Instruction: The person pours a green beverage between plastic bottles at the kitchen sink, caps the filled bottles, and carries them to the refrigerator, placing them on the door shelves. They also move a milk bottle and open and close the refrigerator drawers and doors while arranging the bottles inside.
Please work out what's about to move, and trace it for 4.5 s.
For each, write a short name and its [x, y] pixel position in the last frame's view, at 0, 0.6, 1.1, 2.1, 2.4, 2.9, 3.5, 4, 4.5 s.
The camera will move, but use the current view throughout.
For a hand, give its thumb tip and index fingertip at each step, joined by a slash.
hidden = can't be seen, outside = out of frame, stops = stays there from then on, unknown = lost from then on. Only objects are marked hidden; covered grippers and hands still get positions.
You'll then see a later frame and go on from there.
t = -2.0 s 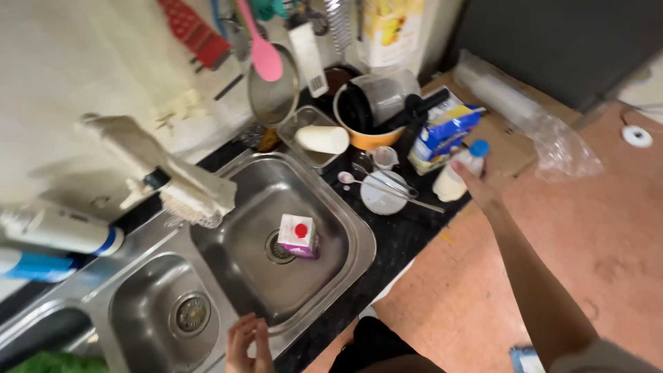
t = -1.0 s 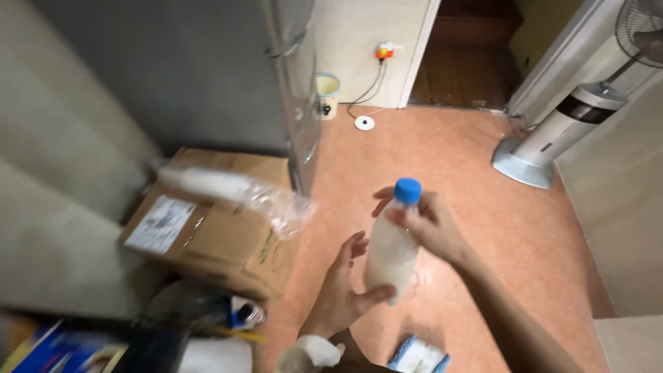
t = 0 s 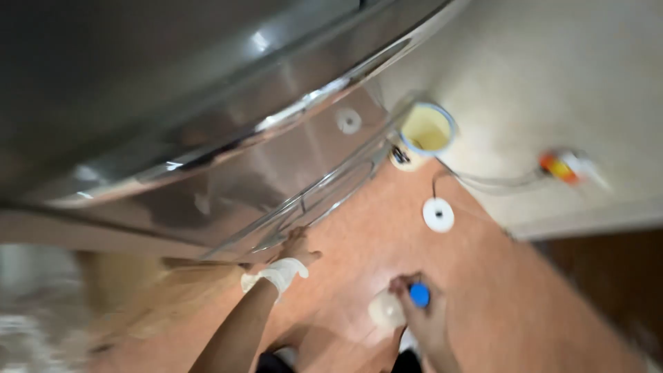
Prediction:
milk bottle with blue cap: [396, 306] [415, 271] [405, 255] [304, 254] [307, 250] [307, 250] hidden hidden hidden
bottom refrigerator drawer: [316, 212] [318, 205] [334, 208] [372, 256] [374, 254] [375, 249] [328, 197] [313, 190] [313, 190]
left hand: [320, 255]/[307, 224] [323, 234]/[306, 216] [344, 260]/[323, 240] [330, 308]/[300, 285] [332, 310]/[286, 301] [323, 305]/[268, 316] [292, 258]/[249, 273] [298, 360]/[294, 359] [305, 341]/[296, 338]
right hand: [397, 280]/[397, 283] [409, 256]/[410, 258] [409, 235]/[410, 239] [316, 229]/[323, 226] [361, 240]/[362, 222] [379, 261]/[396, 222] [351, 202]/[360, 175] [347, 228]/[345, 217] [325, 220]/[311, 199]

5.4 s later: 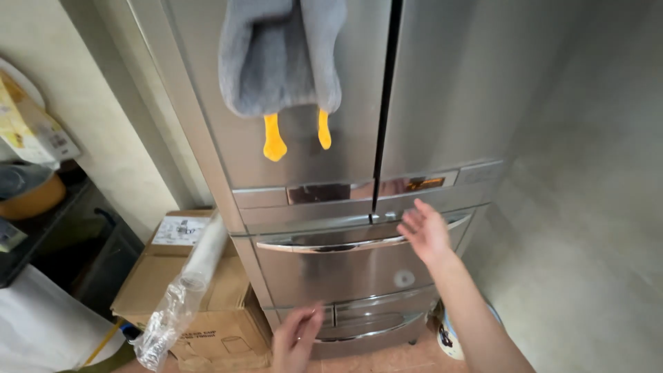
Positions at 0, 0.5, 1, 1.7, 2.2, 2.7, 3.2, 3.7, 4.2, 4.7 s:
left upper refrigerator door: [295, 119] [306, 106] [288, 122] [87, 229] [77, 236] [77, 216] [67, 220] [62, 270] stops
black-capped bottle of green drink: hidden hidden hidden [268, 262] [238, 249] [224, 156] [222, 172] [244, 229] [182, 369] [203, 341]
black-capped bottle of green drink: hidden hidden hidden [187, 308] [187, 308] [187, 308] [187, 308] [187, 308] [187, 308] [151, 273]
left hand: [317, 318]/[319, 312] [333, 200]/[347, 208] [318, 213]/[327, 214] [89, 365]/[116, 339] [77, 358]/[108, 341] [78, 349]/[116, 337] [69, 353]/[105, 343] [118, 360]/outside outside/[189, 353] outside/[208, 301]
right hand: [420, 203]/[418, 204] [419, 204]/[412, 209] [431, 209]/[419, 208] [285, 220]/[287, 200] [217, 204]/[243, 185] [276, 117]/[274, 126] [272, 119]/[277, 134] [275, 137]/[290, 147] [155, 256]/[150, 243] [130, 263]/[123, 226]

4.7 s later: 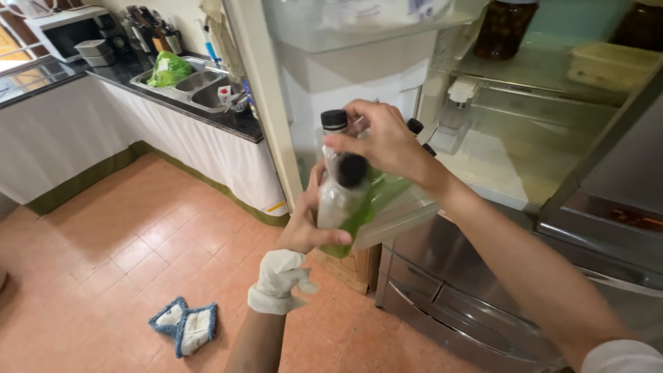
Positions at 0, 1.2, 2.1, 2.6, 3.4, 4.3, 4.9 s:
black-capped bottle of green drink: [343, 210] [211, 175] [113, 189] [87, 153] [138, 89] [117, 77] [125, 65]
black-capped bottle of green drink: [337, 153] [241, 163] [158, 183] [128, 159] [177, 109] [145, 99] [156, 94]
black-capped bottle of green drink: hidden [312, 149] [143, 133] [162, 90] [192, 87] [157, 78] [139, 68]
black-capped bottle of green drink: hidden hidden [234, 165] [224, 118] [227, 121] [190, 110] [176, 98]
left hand: [348, 243]/[355, 191] [198, 184]/[217, 168] [105, 199]/[130, 186] [85, 162]/[110, 157] [137, 102]/[163, 99] [119, 91]/[132, 95] [150, 89]/[135, 78]
right hand: [330, 142]/[334, 121] [280, 133]/[301, 112] [138, 74]/[155, 95] [157, 58]/[171, 68] [191, 76]/[200, 75] [151, 76]/[161, 75] [151, 66]/[154, 66]

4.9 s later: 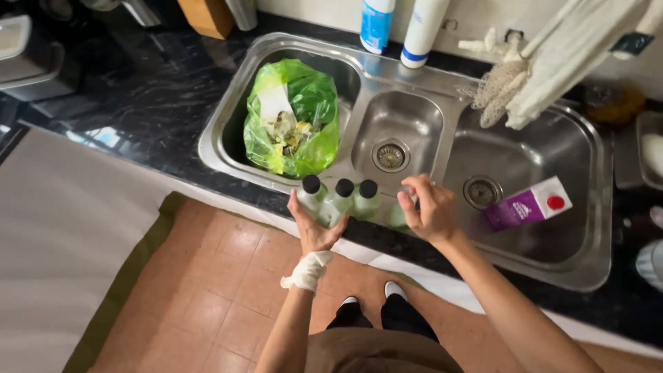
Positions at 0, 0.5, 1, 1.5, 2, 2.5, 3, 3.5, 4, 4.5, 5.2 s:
black-capped bottle of green drink: [312, 198] [306, 193] [311, 166] stops
black-capped bottle of green drink: [337, 204] [323, 216] [329, 214] [326, 189] stops
black-capped bottle of green drink: [402, 211] [397, 214] [399, 218] [395, 189] stops
left hand: [345, 214]/[291, 189] [342, 224]/[293, 194] [348, 224]/[301, 197] [354, 294]/[347, 279] outside unknown
right hand: [400, 191]/[405, 183] [403, 183]/[415, 177] [390, 230]/[417, 194] [481, 345]/[494, 329] outside unknown

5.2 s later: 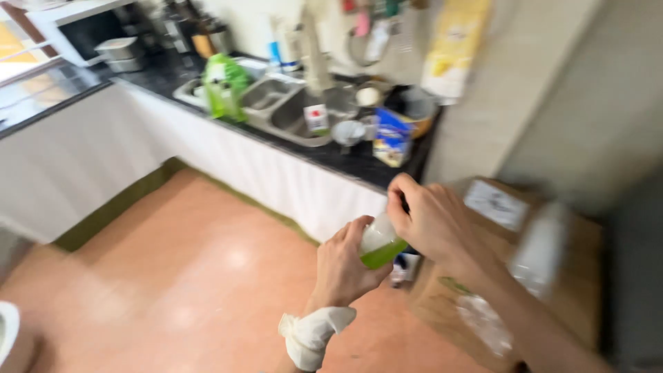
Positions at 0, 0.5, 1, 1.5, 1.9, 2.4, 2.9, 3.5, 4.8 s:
black-capped bottle of green drink: [382, 240] [245, 159] [239, 95] [255, 87] [257, 80] [258, 72] [248, 59] [252, 51] [246, 61]
left hand: [388, 262]/[371, 219] [242, 159]/[263, 155] [243, 94]/[248, 90] [254, 92]/[260, 87] [255, 84]/[260, 81] [256, 71]/[267, 77] [247, 38]/[261, 60] [248, 43]/[267, 42] [248, 49]/[266, 63]
right hand: [391, 197]/[395, 197] [249, 112]/[243, 104] [275, 53]/[274, 53] [301, 75]/[302, 79] [303, 75]/[303, 79] [292, 69]/[293, 63] [268, 36]/[259, 26] [270, 30]/[262, 20] [257, 34]/[257, 34]

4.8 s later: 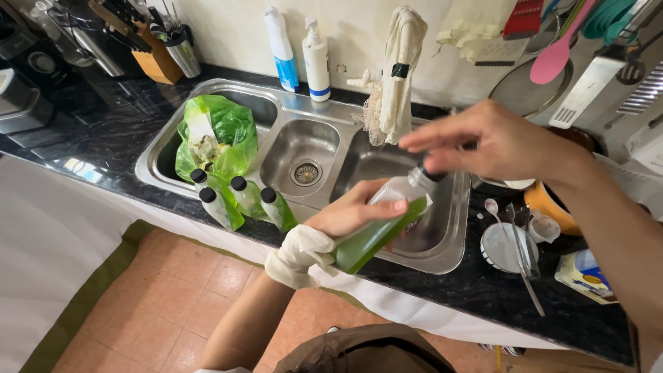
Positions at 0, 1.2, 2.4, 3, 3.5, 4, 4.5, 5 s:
black-capped bottle of green drink: [278, 209] [278, 209] [278, 209] [278, 209] [278, 209] [278, 209] [279, 209] [300, 193]
black-capped bottle of green drink: [385, 219] [391, 234] [394, 216] [406, 226] [463, 237] [485, 274] [496, 276] [496, 276]
left hand: [405, 206]/[412, 199] [398, 177]/[428, 224] [431, 192]/[409, 187] [448, 202]/[409, 185] [491, 252]/[458, 208] [373, 235]/[368, 241] [295, 248]/[274, 240] [311, 215]/[280, 171]
right hand: [428, 169]/[406, 154] [432, 145]/[423, 158] [409, 147]/[405, 147] [430, 150]/[428, 163] [466, 232]/[475, 216] [498, 278]/[509, 242] [270, 209]/[288, 185] [299, 171]/[318, 165]

